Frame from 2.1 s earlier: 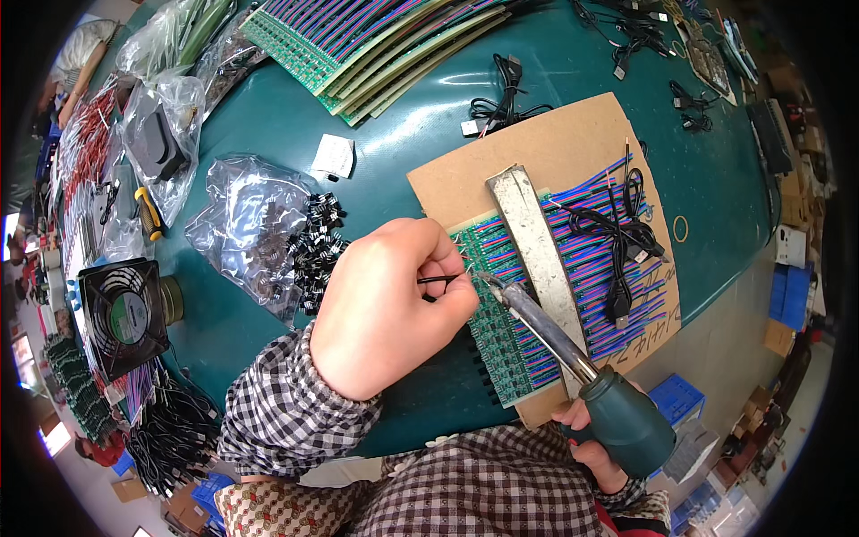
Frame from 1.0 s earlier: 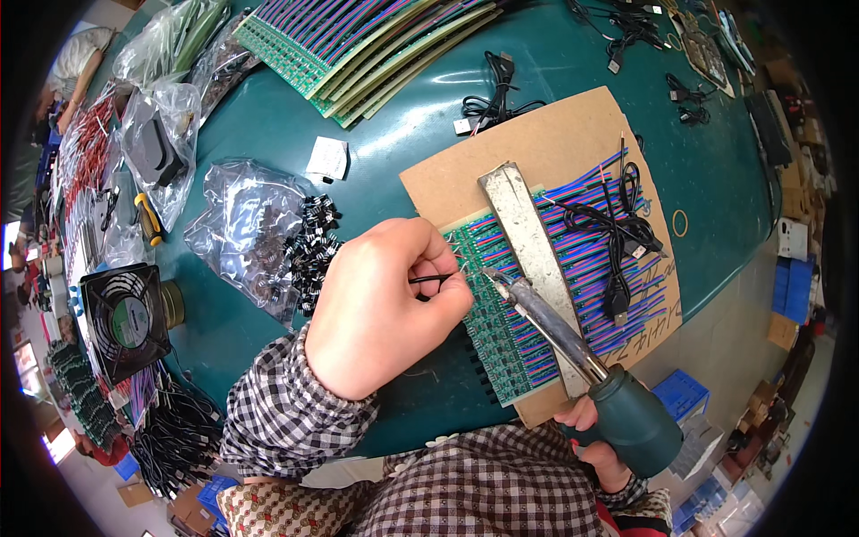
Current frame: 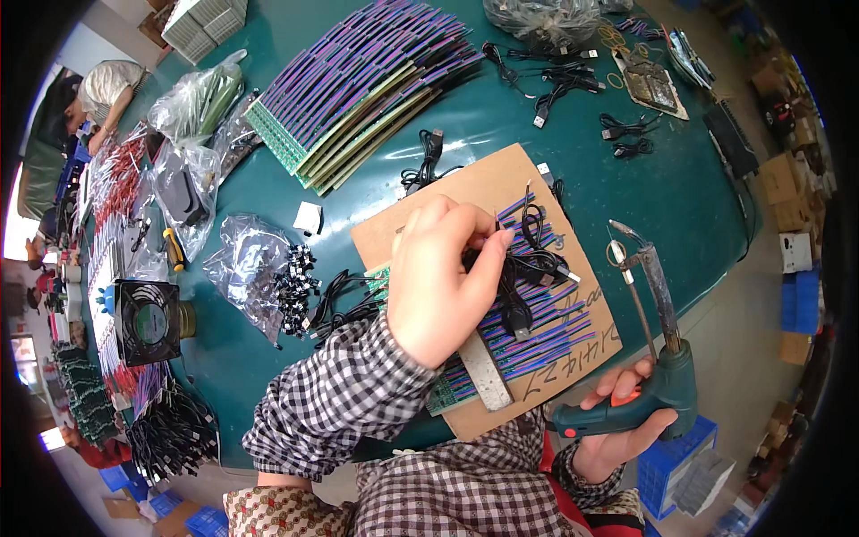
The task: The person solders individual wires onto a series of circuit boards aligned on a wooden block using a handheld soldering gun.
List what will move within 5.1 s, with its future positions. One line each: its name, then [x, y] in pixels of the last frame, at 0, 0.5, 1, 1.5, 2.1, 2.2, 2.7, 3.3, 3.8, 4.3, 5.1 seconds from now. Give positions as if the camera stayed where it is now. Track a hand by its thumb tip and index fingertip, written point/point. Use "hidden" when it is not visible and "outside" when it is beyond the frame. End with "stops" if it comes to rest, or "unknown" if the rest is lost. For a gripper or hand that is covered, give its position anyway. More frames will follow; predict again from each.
green soldering gun: [671, 362] [625, 318] [559, 323] [580, 333] [603, 376] [604, 388] [576, 412] [557, 425] [558, 423] [560, 422] [552, 430]
black USB cable: [511, 295] [472, 382] [424, 389] [445, 396] [367, 347] [356, 336] [379, 328] stops
left hand: [499, 247]/[479, 245] [484, 390]/[466, 383] [433, 395]/[434, 383] [449, 403]/[449, 393] [393, 341]/[388, 336] [390, 322]/[385, 320] [403, 315]/[390, 317] [404, 317]/[387, 321] stops
right hand: [676, 419]/[637, 357] [524, 378]/[556, 318] [463, 384]/[491, 330] [471, 388]/[507, 330] [521, 425]/[548, 372] [543, 436]/[558, 380] [540, 452]/[544, 420] [513, 454]/[531, 441] [514, 455]/[529, 443] [505, 460]/[524, 431] [505, 461]/[525, 443]

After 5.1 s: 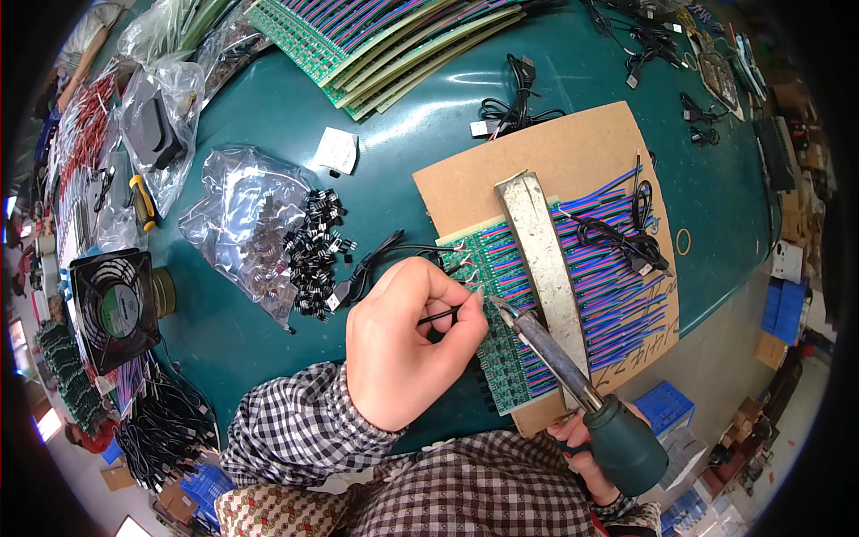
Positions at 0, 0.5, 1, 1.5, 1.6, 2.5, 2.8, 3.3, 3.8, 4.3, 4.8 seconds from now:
green soldering gun: [609, 420] [616, 421] [660, 402] [719, 369] [721, 365] [673, 336] [696, 340] [689, 338] [676, 356] [687, 355] [696, 377]
black USB cable: [438, 318] [437, 319] [422, 316] [411, 322] [409, 323] [388, 334] stops
black USB cable: [620, 240] [620, 240] [620, 240] [620, 240] [640, 250] [536, 433] [537, 425] [542, 418] [546, 422] [555, 426] [563, 424]
left hand: [471, 297]/[452, 306] [472, 302]/[451, 308] [464, 299]/[441, 306] [626, 260]/[609, 231] [635, 267]/[617, 244] [546, 444]/[545, 420] [563, 428]/[563, 409] [560, 416]/[554, 398] [557, 406]/[553, 390] [573, 421]/[571, 408] [572, 427]/[571, 412]
right hand: [565, 456]/[576, 430] [569, 463]/[576, 439] [621, 444]/[608, 414] [713, 394]/[697, 355] [715, 391]/[700, 354] [579, 396]/[615, 332] [597, 396]/[639, 328] [601, 393]/[640, 326] [580, 405]/[617, 358] [588, 411]/[633, 349] [580, 415]/[628, 394]

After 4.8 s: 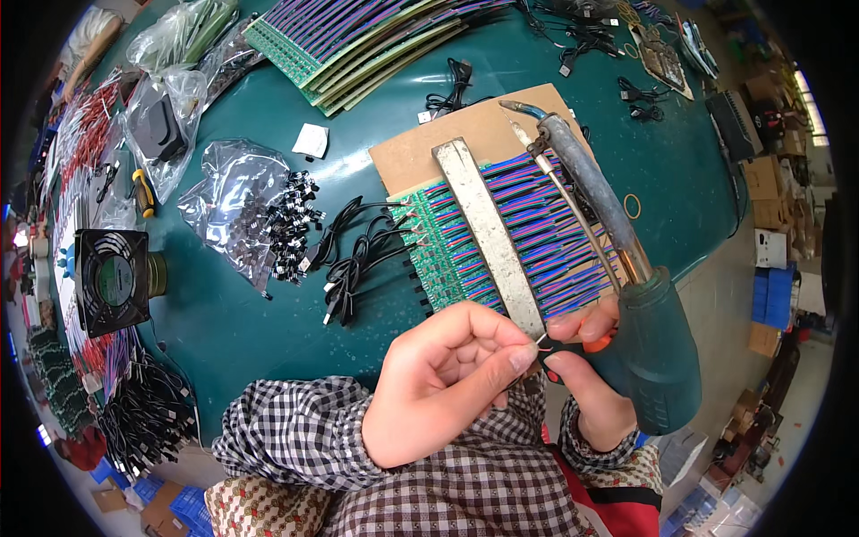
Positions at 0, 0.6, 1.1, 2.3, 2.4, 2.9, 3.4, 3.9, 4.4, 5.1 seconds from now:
green soldering gun: [651, 303] [660, 309] [668, 330] [591, 372] [591, 372] [583, 368] [594, 364] [601, 351] [612, 290] [550, 216]
black USB cable: [515, 357] [526, 370] [426, 354] [411, 280] [412, 279] [409, 281] [407, 279] [399, 289] [404, 281] [411, 278]
left hand: [522, 355]/[521, 344] [526, 359]/[527, 350] [468, 334]/[472, 322] [420, 263]/[414, 258] [420, 263]/[414, 258] [419, 262]/[413, 257] [420, 267]/[411, 260] [419, 267]/[409, 258] [426, 259]/[418, 250] [428, 259]/[416, 248]
right hand: [538, 358]/[582, 328] [546, 365]/[595, 330] [567, 374]/[615, 346] [534, 420]/[548, 386] [533, 419]/[549, 383] [527, 413]/[547, 370] [548, 411]/[556, 375] [574, 394]/[556, 349] [632, 341]/[566, 288] [570, 257]/[503, 216]

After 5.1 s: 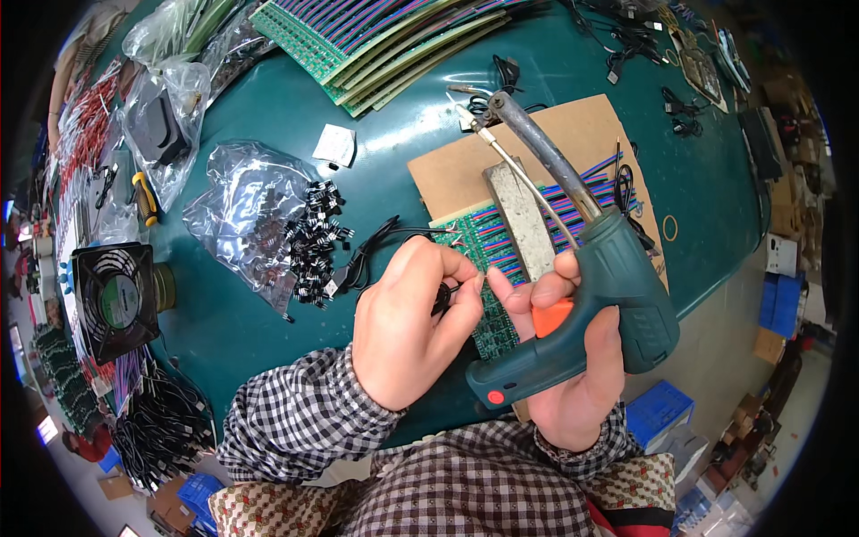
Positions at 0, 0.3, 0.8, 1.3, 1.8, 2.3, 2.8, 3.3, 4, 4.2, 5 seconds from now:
green soldering gun: [612, 262] [614, 261] [653, 305] [664, 341] [626, 396] [614, 400] [619, 399] [645, 392] [617, 400] [612, 396] [727, 347]
black USB cable: [443, 295] [441, 301] [438, 312] [437, 303] [440, 302] [442, 302] [442, 302] [435, 300] [428, 300] [425, 297] [419, 308]
black USB cable: [627, 199] [627, 199] [627, 199] [627, 199] [627, 199] [627, 199] [627, 199] [627, 199] [627, 199] [627, 199] [666, 217]
right hand: [629, 310]/[561, 255] [629, 312]/[562, 256] [672, 352]/[608, 296] [681, 386]/[625, 342] [608, 452]/[587, 390] [569, 452]/[580, 403] [580, 457]/[582, 394] [623, 447]/[593, 391] [582, 452]/[578, 411] [567, 447]/[573, 413] [727, 375]/[707, 334]

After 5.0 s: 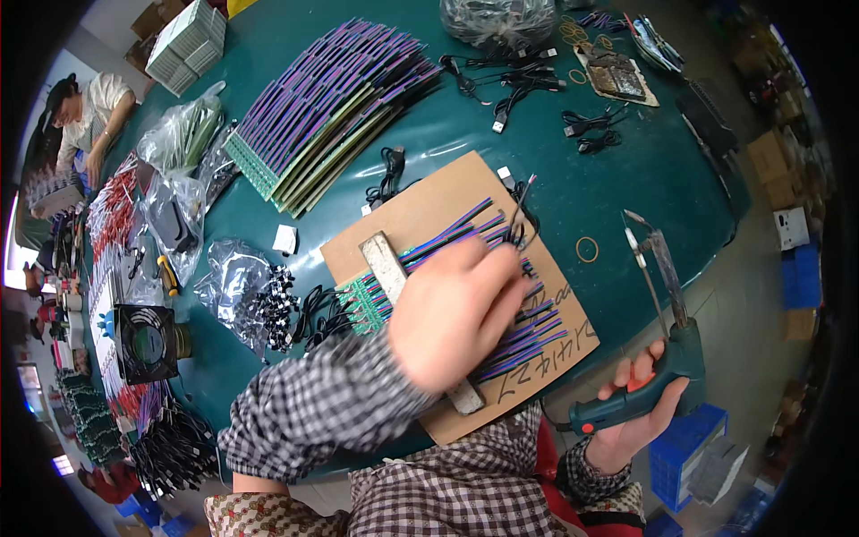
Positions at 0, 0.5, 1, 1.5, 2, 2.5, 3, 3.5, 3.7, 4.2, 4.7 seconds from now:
green soldering gun: [682, 349] [603, 316] [553, 303] [507, 320] [522, 326] [523, 340] [537, 358] [571, 394] [568, 415] [546, 432] [538, 427]
black USB cable: [517, 239] [452, 432] [405, 420] [414, 421] [391, 432] [371, 422] [330, 409] [355, 343] stops
left hand: [521, 296]/[513, 286] [443, 467]/[444, 457] [432, 423]/[425, 412] [442, 418]/[433, 413] [439, 413]/[431, 404] [422, 410]/[417, 400] [379, 396]/[376, 390] [374, 343]/[369, 335] stops
right hand: [688, 379]/[654, 340] [506, 388]/[538, 311] [479, 368]/[498, 314] [454, 394]/[471, 328] [452, 396]/[485, 326] [472, 400]/[489, 339] [477, 414]/[498, 359] [532, 444]/[537, 391] [523, 459]/[537, 401] [492, 472]/[512, 446] [486, 466]/[505, 436]

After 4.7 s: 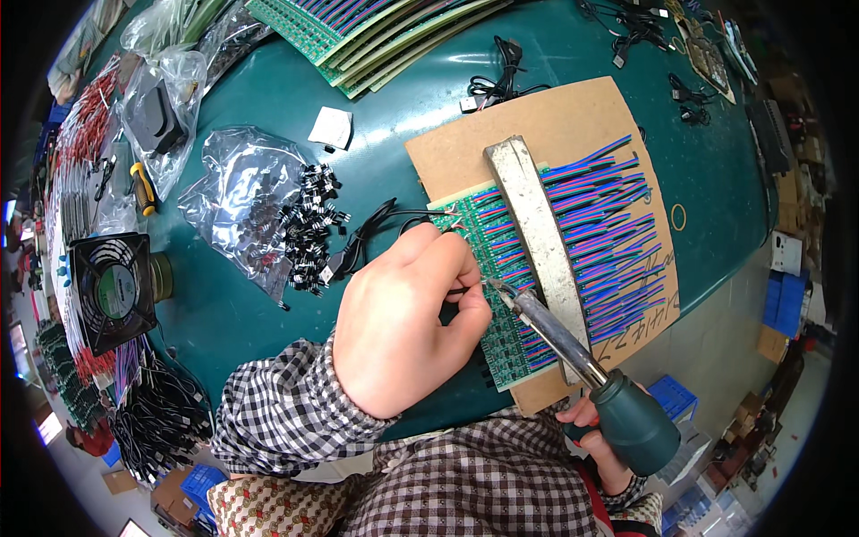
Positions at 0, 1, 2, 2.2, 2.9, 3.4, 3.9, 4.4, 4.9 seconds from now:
green soldering gun: [619, 400] [621, 398] [629, 398] [630, 400] [624, 406] [618, 407] [620, 409] [668, 381] [742, 273]
left hand: [464, 294]/[460, 286] [463, 294]/[461, 288] [465, 293]/[460, 286] [465, 300]/[460, 289] [466, 298]/[464, 291] [469, 297]/[464, 292] [468, 299]/[463, 293] [463, 297]/[455, 293] [589, 295]/[619, 243]
right hand: [561, 439]/[581, 406] [564, 442]/[578, 411] [582, 448]/[589, 392] [588, 448]/[594, 389] [566, 446]/[583, 421] [560, 450]/[579, 414] [561, 453]/[578, 416] [653, 414]/[620, 379] [745, 280]/[733, 257]

